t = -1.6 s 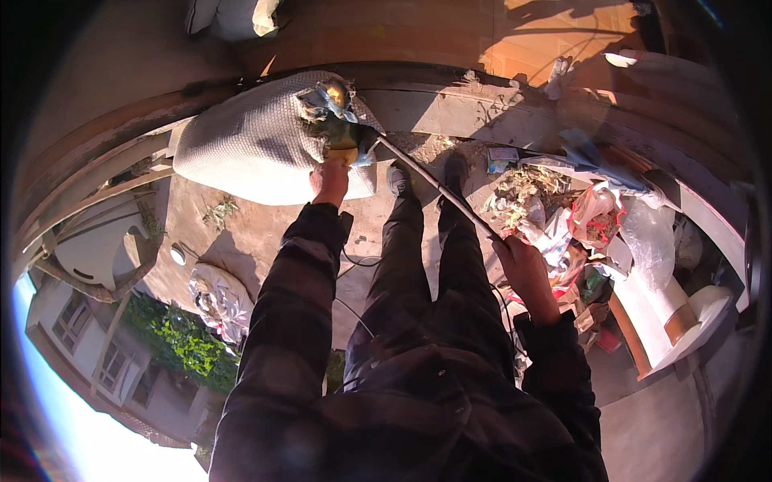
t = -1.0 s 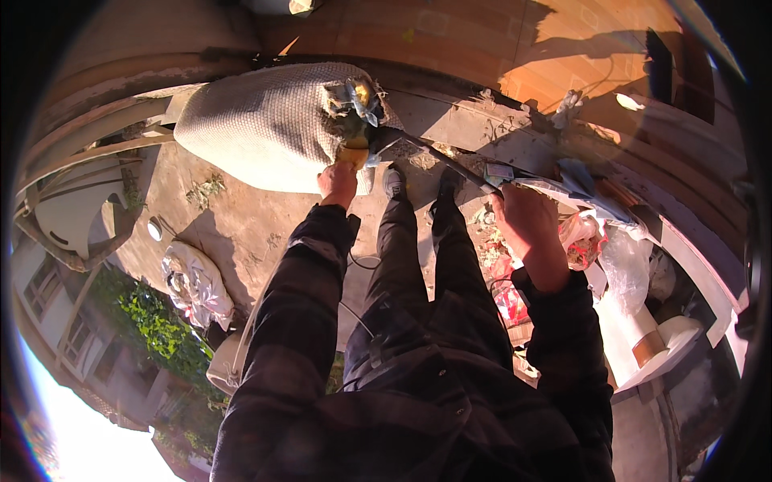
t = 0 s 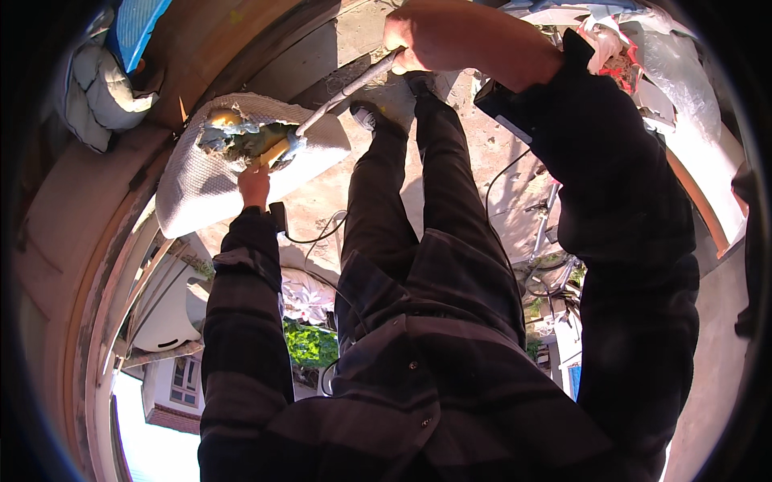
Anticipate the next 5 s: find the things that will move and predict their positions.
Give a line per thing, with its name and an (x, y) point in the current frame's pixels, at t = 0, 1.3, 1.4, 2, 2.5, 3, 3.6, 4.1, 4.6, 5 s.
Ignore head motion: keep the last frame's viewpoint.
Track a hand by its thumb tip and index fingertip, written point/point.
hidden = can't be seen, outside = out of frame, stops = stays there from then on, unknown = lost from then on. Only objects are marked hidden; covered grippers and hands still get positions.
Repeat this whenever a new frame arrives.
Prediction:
long metal rod: (350, 90) (373, 96) (376, 96) (387, 131) (379, 132) (372, 137) (331, 193) (387, 171) (386, 176) (325, 148)
torn beige upholstered sofa cushion: (227, 171) (218, 169) (218, 168) (223, 168) (242, 164) stops
left hand: (266, 164)/(263, 165) (260, 164)/(256, 163) (259, 163)/(255, 162) (274, 155)/(261, 146) (313, 217)/(315, 215) (357, 250)/(360, 246) (404, 291)/(407, 287) (421, 308)/(424, 306) (425, 310)/(429, 307) (423, 303)/(428, 300)
right hand: (415, 58)/(402, 36) (414, 112)/(431, 112) (411, 108)/(428, 108) (436, 152)/(455, 154) (454, 150)/(471, 149) (442, 173)/(457, 170) (424, 250)/(424, 247) (441, 201)/(454, 208) (426, 201)/(440, 212) (436, 215)/(446, 223)

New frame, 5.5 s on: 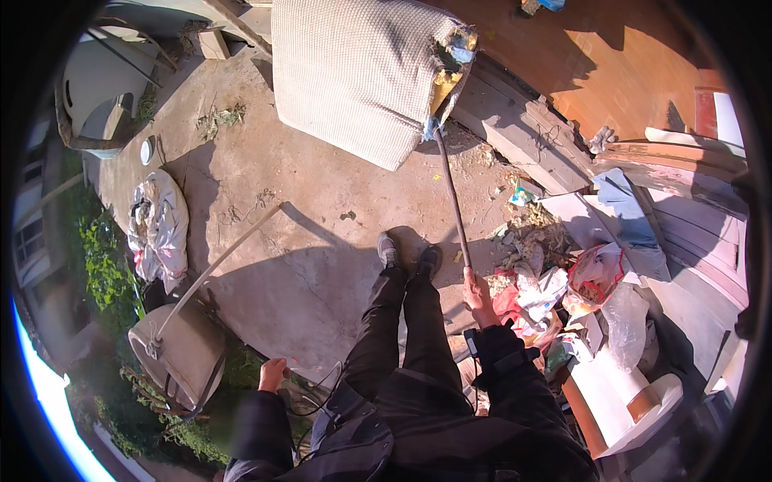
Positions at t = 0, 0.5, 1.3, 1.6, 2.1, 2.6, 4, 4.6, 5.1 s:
long metal rod: (454, 199) (471, 176) (493, 129) (508, 133) (498, 138) (488, 144) (489, 141) (487, 116) (496, 155)
torn beige upholstered sofa cushion: (362, 75) (362, 75) (362, 75) (362, 75) (362, 75) (336, 47) (329, 45) (329, 48) (336, 50)
left hand: (284, 358)/(289, 361) (287, 323)/(291, 324) (311, 224)/(310, 233) (387, 130)/(372, 130) (437, 57)/(420, 40) (415, 27)/(409, 20) (431, 34)/(430, 33) (434, 50)/(420, 46) (414, 24)/(412, 26)
right hand: (469, 267)/(467, 286) (486, 233)/(484, 255) (510, 176)/(507, 197) (540, 192)/(538, 214) (545, 215)/(544, 236) (536, 222)/(537, 244) (536, 215)/(536, 238) (528, 175)/(531, 197) (543, 207)/(548, 227)

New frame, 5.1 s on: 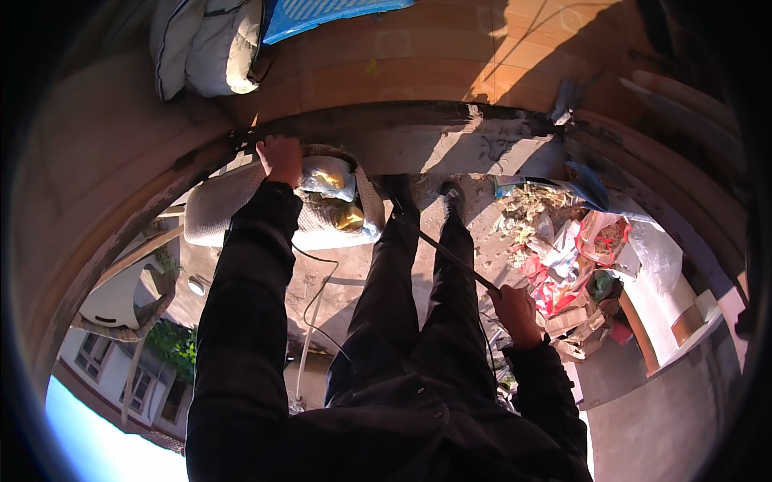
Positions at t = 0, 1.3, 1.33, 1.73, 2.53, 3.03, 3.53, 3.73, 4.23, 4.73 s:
long metal rod: (440, 249) (412, 219) (412, 219) (427, 232) (472, 200) (477, 181) (413, 180) (466, 198) (392, 175) (403, 195)
torn beige upholstered sofa cushion: (265, 200) (281, 201) (281, 201) (267, 201) (284, 207) stops
left hand: (294, 148)/(294, 147) (277, 151)/(274, 151) (276, 149)/(273, 148) (292, 193)/(288, 188) (360, 328)/(359, 323) (380, 347)/(381, 343) (399, 357)/(404, 354) (400, 361)/(403, 357) (413, 348)/(416, 341) (463, 349)/(469, 344)
right hand: (491, 290)/(502, 299) (458, 260)/(467, 270) (459, 259)/(468, 269) (483, 277)/(494, 285) (530, 247)/(540, 254) (520, 217)/(532, 229) (465, 200)/(487, 203) (500, 207)/(522, 199) (472, 180)/(494, 169) (496, 194)/(521, 197)

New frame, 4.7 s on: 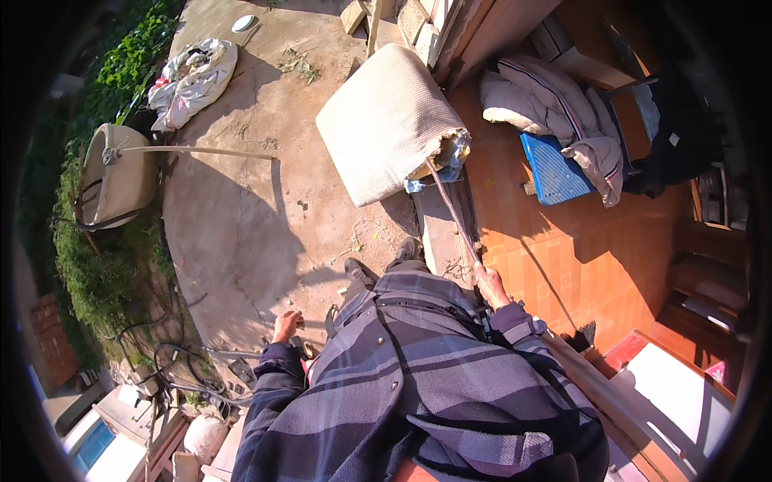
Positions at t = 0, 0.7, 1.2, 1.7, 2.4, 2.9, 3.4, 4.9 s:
long metal rod: (454, 213) (438, 224) (455, 223) (468, 209) (446, 193) (473, 194) (482, 164) (478, 222)
left hand: (298, 311)/(301, 315) (280, 339)/(283, 343) (291, 308)/(294, 312) (302, 307)/(304, 310) (292, 294)/(295, 299) (297, 291)/(300, 294) (298, 300)/(300, 303) (303, 313)/(305, 314)
right hand: (477, 264)/(477, 280) (450, 265)/(451, 279) (474, 259)/(479, 275) (495, 261)/(495, 275) (467, 233)/(469, 245) (495, 224)/(499, 235) (516, 184)/(524, 188) (517, 243)/(524, 247)

